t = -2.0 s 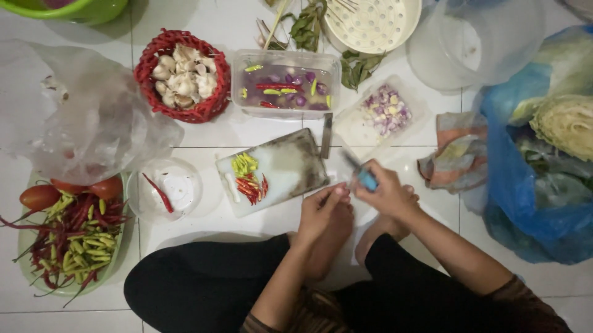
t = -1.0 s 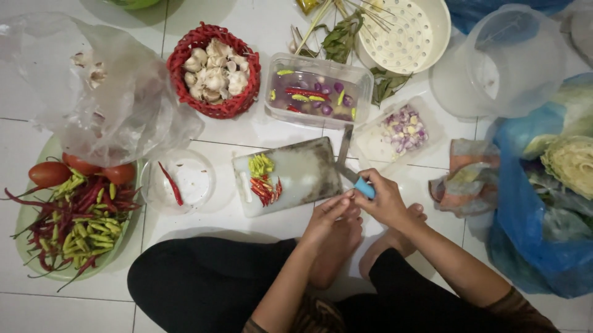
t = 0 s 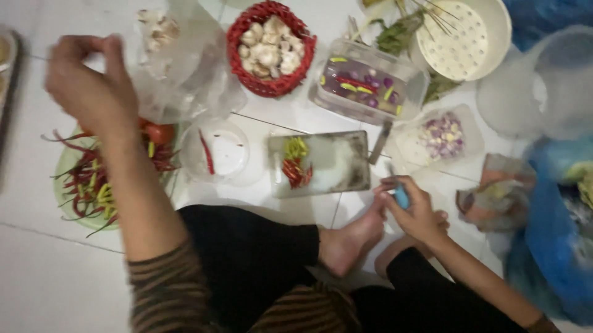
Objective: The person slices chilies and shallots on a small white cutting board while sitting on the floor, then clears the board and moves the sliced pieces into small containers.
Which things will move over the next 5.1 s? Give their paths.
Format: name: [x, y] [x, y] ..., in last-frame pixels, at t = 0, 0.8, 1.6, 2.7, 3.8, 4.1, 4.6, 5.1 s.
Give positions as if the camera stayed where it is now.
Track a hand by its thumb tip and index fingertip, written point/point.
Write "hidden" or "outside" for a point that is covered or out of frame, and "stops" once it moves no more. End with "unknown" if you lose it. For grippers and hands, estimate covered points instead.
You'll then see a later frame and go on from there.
blue-handled knife: [397, 190] [354, 212] [442, 163] [437, 149] [438, 157] [442, 152] [471, 142] [442, 158]
left hand: [111, 38]/[103, 51] [293, 191]/[277, 162] [289, 178]/[276, 158] [401, 217]/[407, 180] stops
right hand: [382, 195]/[383, 181] [360, 228]/[353, 205] [448, 177]/[454, 162] [448, 160]/[447, 150] [456, 155]/[447, 149] [463, 153]/[458, 145] [505, 151]/[488, 145] [460, 157]/[463, 156]

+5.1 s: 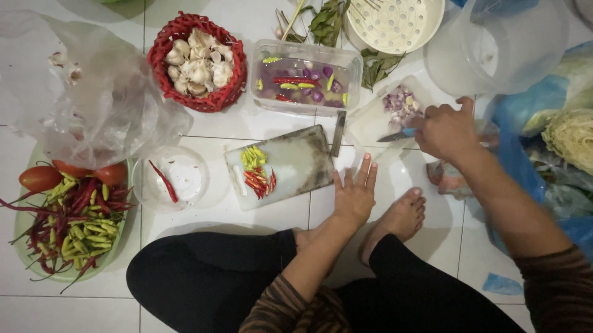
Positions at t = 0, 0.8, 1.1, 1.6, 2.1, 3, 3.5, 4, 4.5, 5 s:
blue-handled knife: [403, 134] [420, 122] [405, 135] [422, 116] [415, 116] [416, 117] [408, 127] [420, 120] [416, 127] [420, 117]
right hand: [421, 130]/[424, 127] [449, 124]/[438, 120] [420, 126]/[419, 124] [441, 111]/[444, 119] [437, 115]/[431, 110] [440, 117]/[432, 118] [429, 124]/[424, 122] [453, 122]/[439, 123] [438, 123]/[432, 122] [448, 123]/[437, 122]

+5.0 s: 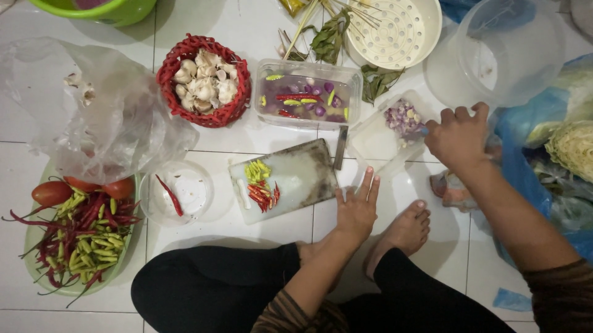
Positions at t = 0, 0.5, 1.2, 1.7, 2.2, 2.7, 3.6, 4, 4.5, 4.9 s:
blue-handled knife: [420, 131] [409, 146] [413, 139] [410, 130] [350, 154] [326, 181] [329, 181] [330, 192] [436, 176] [420, 160]
small white cutting board: [284, 180] [284, 180] [284, 180] [284, 180] [284, 180] [284, 180] [289, 185] [284, 197] [377, 210] [404, 205]
sliced red and green chilies: [261, 186] [261, 186] [261, 186] [261, 186] [261, 186] [261, 186] [261, 186] [261, 186] [261, 186] [374, 183]
round clear bowl with a red chili: [176, 192] [176, 192] [176, 192] [176, 192] [176, 192] [201, 205] [179, 204] stops
left hand: [377, 218]/[376, 178] [375, 216]/[377, 179] [375, 199]/[375, 174] [366, 189]/[364, 173] [224, 196]/[218, 184] [236, 197]/[220, 188] [243, 194]/[237, 194] [229, 205]/[233, 200] [318, 186]/[319, 180] [348, 173]/[349, 166]
right hand: [447, 137]/[436, 136] [421, 137]/[423, 136] [432, 132]/[423, 127] [428, 134]/[426, 124] [363, 166]/[358, 156] [336, 193]/[337, 183] [337, 191]/[335, 184] [341, 204]/[336, 196] [447, 181]/[437, 170] [427, 160]/[420, 157]

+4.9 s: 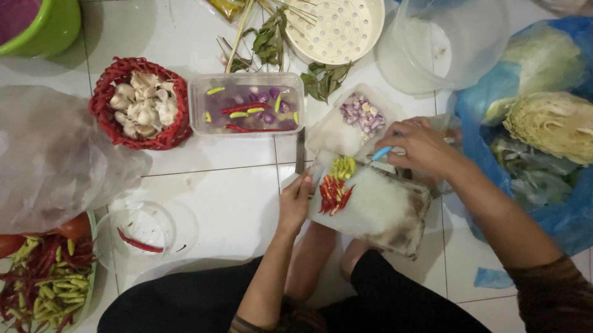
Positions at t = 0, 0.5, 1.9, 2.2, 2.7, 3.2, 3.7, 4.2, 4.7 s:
blue-handled knife: [378, 155] [378, 149] [366, 141] [369, 142] [376, 140] [369, 142] [377, 140] [367, 133] [355, 135]
small white cutting board: [368, 203] [371, 209] [369, 192] [369, 194] [278, 207] [249, 203] [242, 199] stops
sliced red and green chilies: [337, 184] [334, 178] [328, 132] [328, 132] [328, 132] [328, 132] [328, 132] [328, 132] [330, 137]
left hand: [308, 178]/[310, 170] [313, 175]/[316, 169] [310, 155]/[317, 153] [309, 158]/[317, 153] [214, 189]/[220, 179] [198, 173]/[205, 166] [303, 175]/[301, 172] [314, 164]/[311, 163] [330, 155]/[327, 143]
right hand: [385, 155]/[379, 152] [388, 150]/[378, 141] [381, 150]/[376, 135] [385, 148]/[379, 134] [387, 151]/[385, 135] [381, 153]/[377, 138] [382, 151]/[383, 138] [372, 146]/[373, 133] [365, 147]/[363, 137]

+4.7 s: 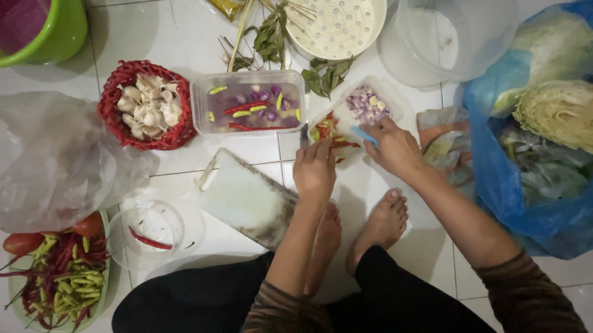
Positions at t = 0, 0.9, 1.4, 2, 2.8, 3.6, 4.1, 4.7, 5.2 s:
blue-handled knife: [358, 131] [371, 139] [372, 127] [356, 141] [364, 140] [353, 140] [357, 143] [354, 138] [364, 137]
left hand: [332, 152]/[328, 140] [344, 187]/[332, 160] stops
right hand: [368, 143]/[366, 133] [376, 150]/[375, 141] [380, 139]/[377, 128] [368, 150]/[363, 141] [365, 143]/[371, 138] [364, 145]/[360, 136] [366, 151]/[363, 142] [366, 146]/[360, 137] [372, 145]/[371, 136]

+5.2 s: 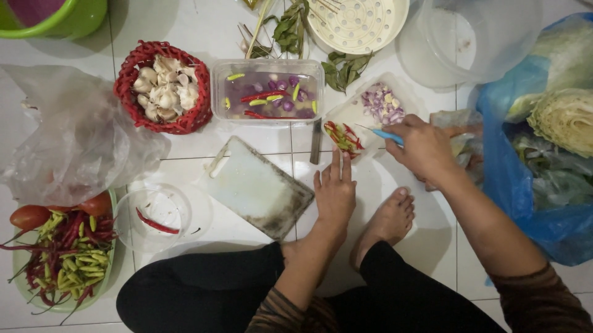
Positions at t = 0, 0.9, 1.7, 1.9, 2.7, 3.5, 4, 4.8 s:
blue-handled knife: [380, 133] [329, 187] [321, 180] [328, 167] [324, 171] stops
small white cutting board: [258, 188] [258, 188] [257, 187] [257, 187] [254, 177] stops
left hand: [352, 184]/[345, 155] [272, 192]/[271, 191] [247, 220]/[236, 185] [240, 215]/[232, 184] [262, 215]/[223, 185] [262, 215]/[227, 189] stops
right hand: [388, 142]/[387, 133] [340, 197]/[334, 179] [335, 192]/[331, 176] [343, 181]/[341, 163] [339, 184]/[338, 164] [339, 184]/[336, 169] stops

